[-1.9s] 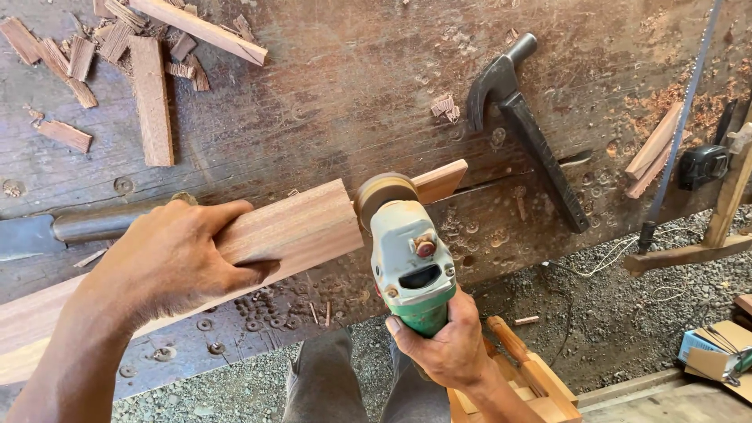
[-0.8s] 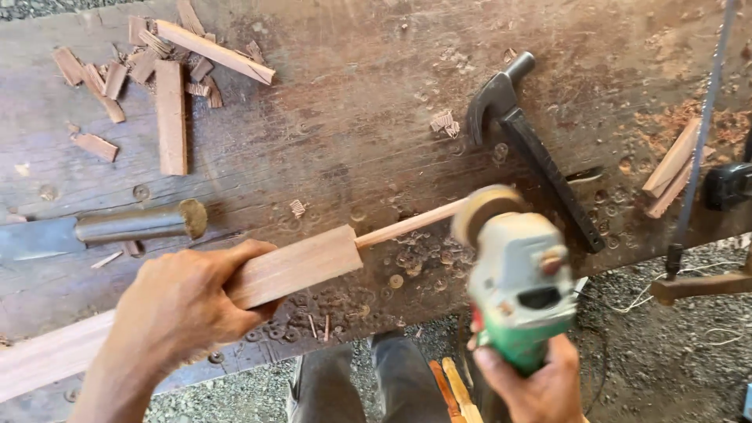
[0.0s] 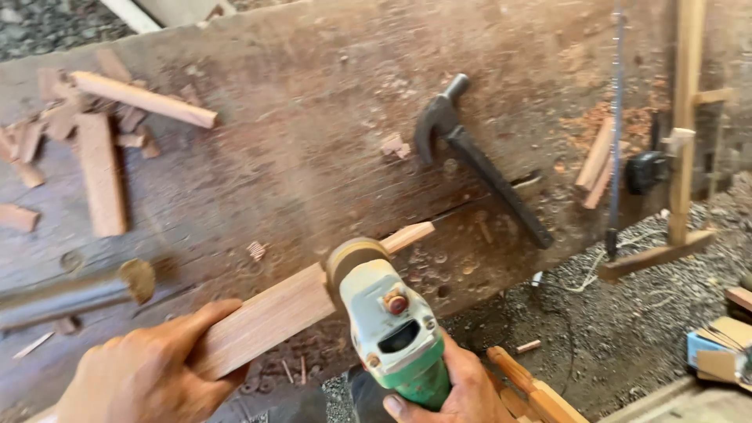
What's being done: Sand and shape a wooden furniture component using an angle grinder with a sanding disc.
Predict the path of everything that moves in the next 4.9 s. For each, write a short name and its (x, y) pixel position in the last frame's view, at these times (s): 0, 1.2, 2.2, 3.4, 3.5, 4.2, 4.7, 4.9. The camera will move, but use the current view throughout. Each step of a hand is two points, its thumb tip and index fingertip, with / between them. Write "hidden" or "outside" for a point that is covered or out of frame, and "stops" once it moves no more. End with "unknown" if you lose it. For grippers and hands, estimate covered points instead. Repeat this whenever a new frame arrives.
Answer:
green and grey angle grinder: (399, 347) (395, 321) (490, 272) (452, 316) (416, 344) (443, 334) (414, 346) (443, 329)
long wooden board with tenon: (223, 343) (183, 325) (212, 312) (209, 338) (215, 342) (217, 348) (230, 349) (236, 347)
left hand: (236, 367)/(234, 304) (238, 332)/(212, 304) (228, 344)/(216, 293) (225, 370)/(221, 304) (226, 370)/(224, 303) (245, 368)/(235, 309) (229, 378)/(233, 311) (235, 390)/(231, 308)
right hand: (394, 394)/(403, 311) (378, 367)/(380, 321) (459, 315)/(463, 287) (448, 361)/(451, 311) (436, 370)/(439, 310) (434, 382)/(437, 318) (412, 403)/(419, 316) (440, 385)/(443, 316)

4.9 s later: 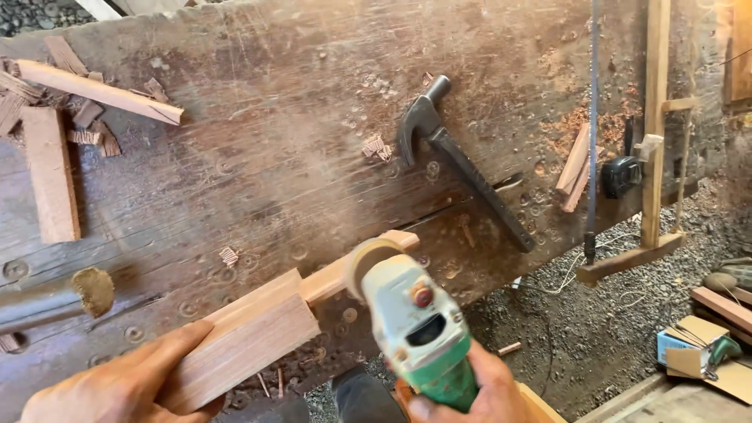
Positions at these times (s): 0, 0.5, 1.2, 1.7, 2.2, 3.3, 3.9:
green and grey angle grinder: (425, 341) (507, 336) (414, 395) (462, 364) (451, 400) (421, 419) (498, 378)
long wooden board with tenon: (206, 364) (199, 376) (174, 406) (208, 377) (211, 381) (231, 381) (211, 401)
left hand: (203, 412)/(201, 322) (203, 415)/(217, 329) (211, 416)/(224, 343) outside/(229, 346) outside/(244, 374) (251, 406)/(253, 384) (264, 414)/(270, 375)
right hand: (422, 400)/(425, 327) (488, 390)/(492, 343) outside/(413, 367) outside/(456, 357) (469, 422)/(467, 378) outside/(438, 392) outside/(487, 378)

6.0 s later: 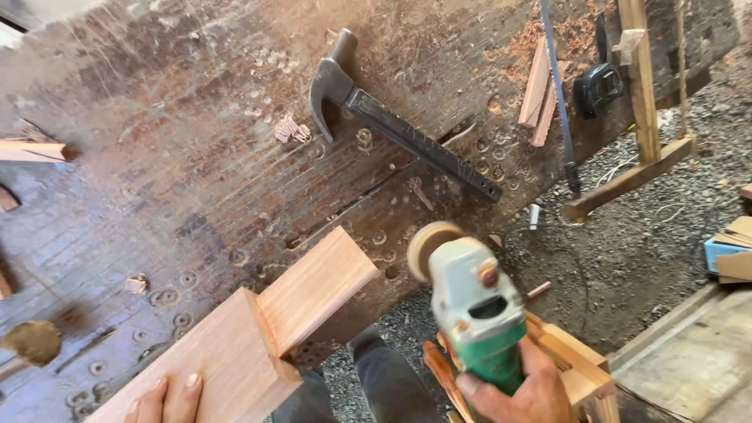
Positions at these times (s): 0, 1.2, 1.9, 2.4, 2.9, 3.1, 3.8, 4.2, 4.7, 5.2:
green and grey angle grinder: (482, 320) (355, 367) (373, 325) (314, 347) (349, 320) (413, 274) (327, 346) (309, 352) (445, 257) (315, 313)
long wooden board with tenon: (206, 370) (170, 387) (80, 404) (67, 398) (118, 374) (110, 379) (90, 395) (146, 365) (130, 364) (62, 391)
left hand: (192, 402)/(190, 381) (147, 415)/(163, 344) (149, 401)/(137, 346) (131, 404)/(132, 351) (147, 399)/(143, 339) (145, 404)/(134, 341) (135, 407)/(143, 345) (112, 391)/(121, 326) (146, 405)/(138, 337) (112, 376)/(127, 321)
right hand: (470, 381)/(473, 327) (360, 392)/(366, 317) (363, 371)/(365, 322) (303, 392)/(306, 322) (334, 375)/(333, 322) (383, 331)/(385, 303) (319, 399)/(324, 311) (314, 403)/(321, 309) (414, 308)/(418, 276) (306, 362)/(308, 315)

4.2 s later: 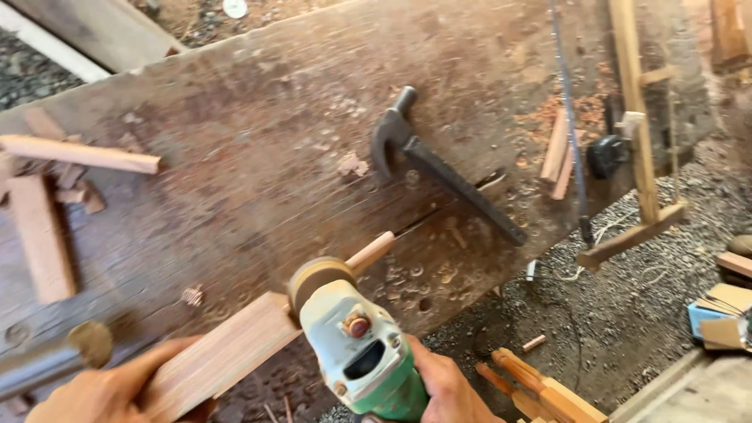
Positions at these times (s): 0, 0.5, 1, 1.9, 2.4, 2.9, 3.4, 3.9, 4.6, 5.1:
green and grey angle grinder: (367, 364) (488, 285) (370, 329) (448, 269) (549, 304) (525, 351) (499, 383) (450, 402) (456, 402) (521, 356)
long wooden board with tenon: (182, 376) (176, 371) (134, 385) (177, 359) outside outside outside outside outside outside
left hand: (150, 400)/(161, 334) (191, 414)/(182, 345) (187, 372)/(191, 323) (195, 370)/(183, 335) (265, 405)/(235, 373) outside/(246, 342) outside/(237, 382) outside/(252, 380) (255, 420)/(254, 378) (259, 419)/(257, 380)
right hand: (373, 415)/(378, 324) (460, 331)/(459, 302) (360, 376)/(362, 330) (424, 318)/(427, 292) (523, 338)/(524, 304) (516, 393)/(510, 346) outside/(487, 391) outside/(443, 393) outside/(443, 399) (505, 408)/(505, 374)

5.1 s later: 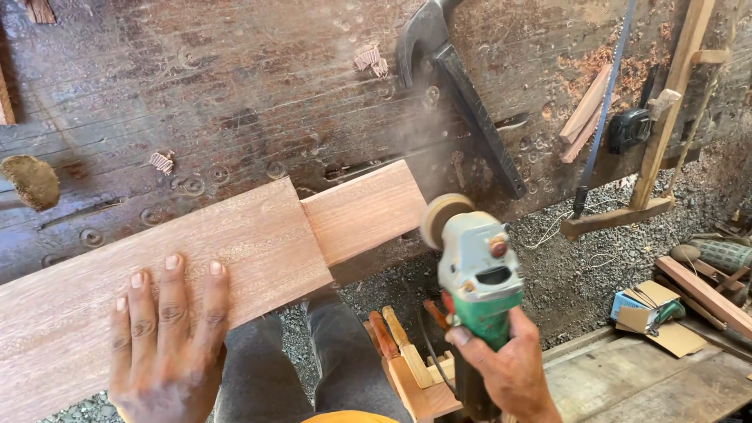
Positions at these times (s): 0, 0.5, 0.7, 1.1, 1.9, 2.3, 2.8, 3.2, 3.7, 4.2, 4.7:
green and grey angle grinder: (482, 296) (414, 319) (397, 322) (422, 306) (424, 315) (394, 314) (467, 286) (485, 309) (403, 315) (419, 308) (510, 280)
long wooden board with tenon: (153, 297) (138, 305) (142, 304) (172, 290) (147, 300) (160, 299) (176, 284) (141, 295) (125, 304) (162, 273) (155, 280)
left hand: (211, 300)/(214, 262) (223, 299)/(222, 265) (223, 298)/(221, 266) (227, 301)/(221, 269) (224, 298)/(223, 267) (225, 301)/(227, 267) (230, 309)/(222, 271) (207, 292)/(205, 252) (196, 307)/(203, 249) (192, 313)/(198, 250) (187, 311)/(197, 244)
right hand: (453, 337)/(461, 309) (399, 366)/(409, 315) (386, 369)/(392, 317) (404, 354)/(409, 313) (412, 366)/(421, 316) (389, 367)/(390, 311) (450, 334)/(452, 301) (465, 347)/(472, 305) (390, 372)/(398, 314) (410, 362)/(414, 309) (479, 315)/(482, 288)

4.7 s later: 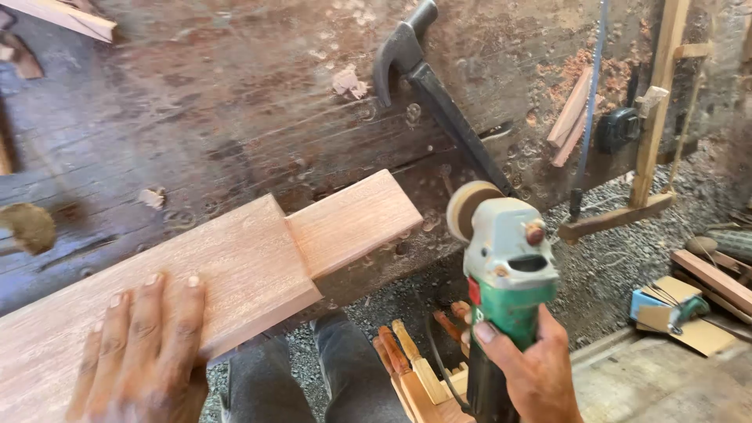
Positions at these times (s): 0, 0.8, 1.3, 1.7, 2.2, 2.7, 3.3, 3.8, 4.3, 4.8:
green and grey angle grinder: (509, 291) (381, 333) (475, 289) (452, 282) (371, 274) (346, 276) (423, 240) (385, 234) (338, 238) (372, 225)
long wooden board with tenon: (153, 315) (154, 308) (154, 305) (125, 286) (102, 259) (100, 255) (103, 254) (78, 231) (78, 226) (87, 222)
left hand: (186, 343)/(193, 277) (182, 347)/(184, 272) (169, 343)/(185, 271) (146, 297)/(153, 242) (153, 276)/(136, 227) (155, 273)/(142, 220) (163, 274)/(143, 219) (153, 244)/(108, 220) (152, 242)/(109, 215) (152, 245)/(115, 210)
right hand: (480, 330)/(482, 301) (383, 391)/(384, 305) (454, 345)/(452, 300) (415, 321)/(424, 281) (346, 312)/(355, 273) (329, 315)/(341, 266) (387, 281)/(395, 251) (358, 283)/(364, 249) (316, 290)/(329, 237) (343, 278)/(352, 231)

